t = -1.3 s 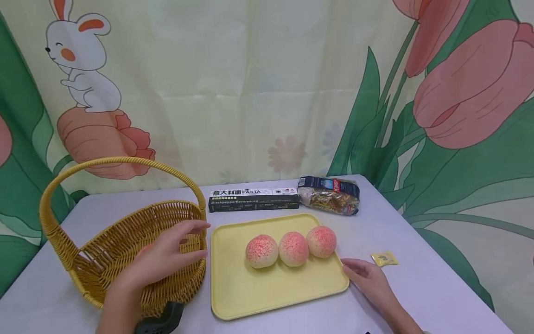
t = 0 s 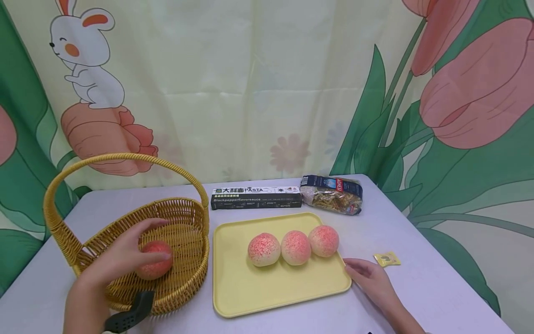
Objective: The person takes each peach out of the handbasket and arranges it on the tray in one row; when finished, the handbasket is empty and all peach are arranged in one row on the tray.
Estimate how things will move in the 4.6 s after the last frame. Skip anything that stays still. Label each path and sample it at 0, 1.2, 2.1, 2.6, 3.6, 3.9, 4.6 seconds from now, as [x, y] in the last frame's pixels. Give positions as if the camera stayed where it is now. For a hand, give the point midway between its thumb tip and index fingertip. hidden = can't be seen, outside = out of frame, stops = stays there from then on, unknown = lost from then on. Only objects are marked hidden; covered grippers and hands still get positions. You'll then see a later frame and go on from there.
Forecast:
pink-red peach: [155, 260] [155, 260] [160, 256] [163, 250] [204, 259] [226, 270] [233, 286]
left hand: [171, 238] [162, 255] [170, 253] [172, 247] [213, 259] [234, 273] [243, 292]

